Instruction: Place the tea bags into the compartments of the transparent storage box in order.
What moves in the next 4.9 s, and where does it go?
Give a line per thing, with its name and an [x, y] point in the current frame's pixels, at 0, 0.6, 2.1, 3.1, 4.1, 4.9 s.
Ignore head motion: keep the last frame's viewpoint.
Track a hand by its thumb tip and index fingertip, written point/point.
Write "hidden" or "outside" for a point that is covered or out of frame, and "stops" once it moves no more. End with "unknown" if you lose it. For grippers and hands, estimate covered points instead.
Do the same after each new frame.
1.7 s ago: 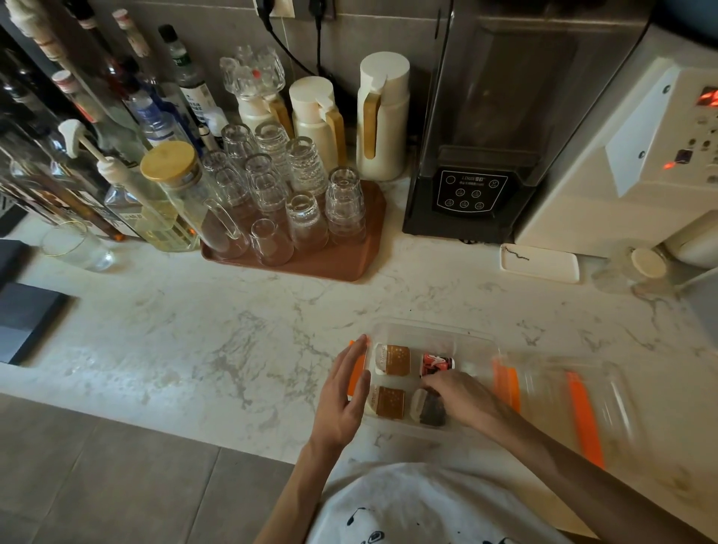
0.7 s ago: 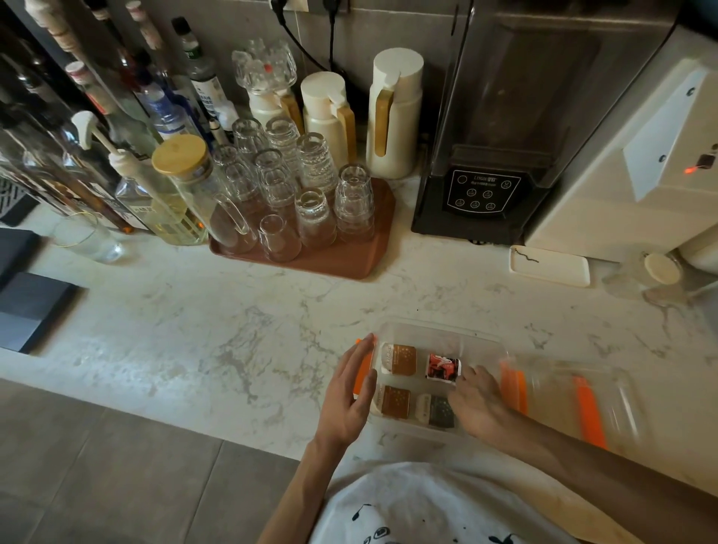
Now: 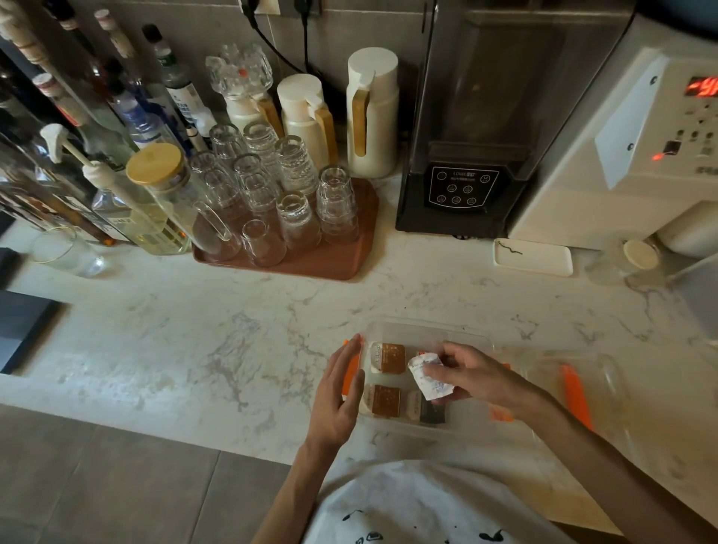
red and white tea packet: [431, 376] [433, 369] [431, 362] [446, 366] stops
right hand: [424, 368]/[417, 364] [428, 366]/[414, 341] [432, 389]/[428, 380] [433, 403]/[422, 406] [448, 401]/[441, 389] [397, 396]/[384, 382]

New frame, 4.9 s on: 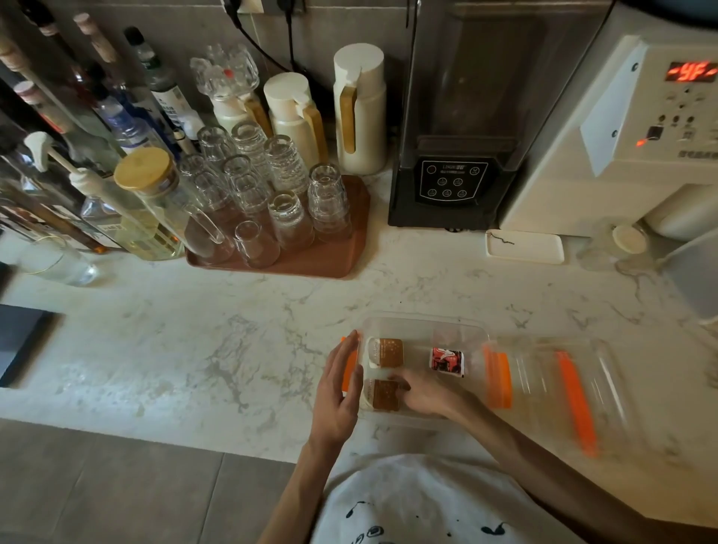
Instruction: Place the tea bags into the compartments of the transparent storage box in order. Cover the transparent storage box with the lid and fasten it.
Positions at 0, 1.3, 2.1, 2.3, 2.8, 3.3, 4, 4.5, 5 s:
transparent storage box with orange latches: [422, 371] [422, 371] [422, 371] [422, 371] [422, 371] [422, 371] [422, 371] [422, 371] [419, 392]
transparent lid with orange handle: [574, 400] [574, 400] [574, 400] [574, 400] [574, 400] [586, 394] [422, 338] [423, 359] [422, 363]
left hand: [360, 363]/[356, 333] [419, 369]/[429, 359] [475, 324]/[487, 314] [545, 312]/[554, 308] [537, 329]/[543, 323] [567, 340]/[544, 323] [361, 321]/[350, 328] [361, 354]/[354, 352] [361, 357]/[344, 338]
right hand: [396, 389]/[382, 376] [482, 370]/[485, 337] [568, 367]/[551, 362] [621, 385]/[607, 382] [617, 452]/[611, 466] [623, 464]/[636, 470] [491, 335]/[499, 325] [483, 359]/[497, 354] [481, 367]/[500, 358]

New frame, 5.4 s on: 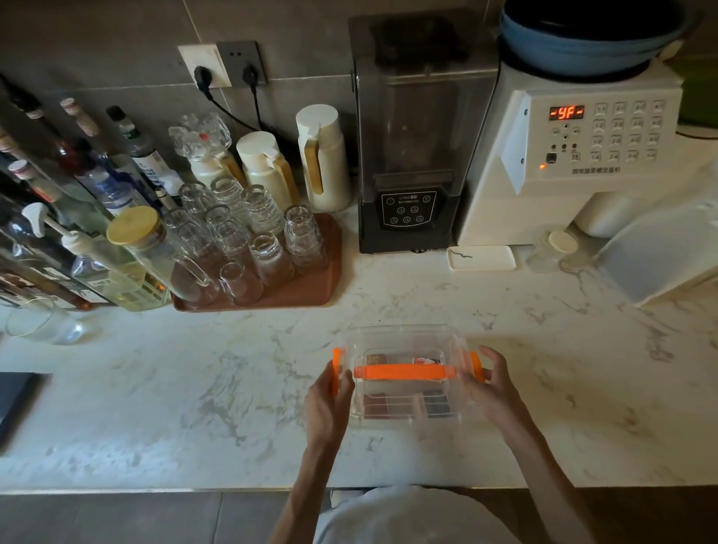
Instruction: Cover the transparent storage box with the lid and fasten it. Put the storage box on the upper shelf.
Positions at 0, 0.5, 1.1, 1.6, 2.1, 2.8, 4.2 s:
transparent storage box with orange latches: [404, 397] [405, 397] [404, 396] [404, 394] [402, 363] outside outside
transparent lid with orange handle: [404, 370] [405, 371] [404, 370] [403, 367] [401, 332] outside outside
red and white tea packet: [426, 362] [426, 362] [426, 362] [426, 362] [424, 345] outside hidden
dark gray tea packet: [435, 404] [435, 404] [435, 404] [435, 404] [432, 374] [436, 2] hidden
left hand: [349, 365]/[355, 374] [349, 369]/[354, 355] [349, 368]/[351, 353] [350, 367]/[355, 352] [365, 382]/[336, 326] outside outside
right hand: [451, 364]/[479, 346] [459, 367]/[483, 365] [463, 374]/[475, 358] [460, 372]/[463, 354] [450, 374]/[469, 325] outside outside

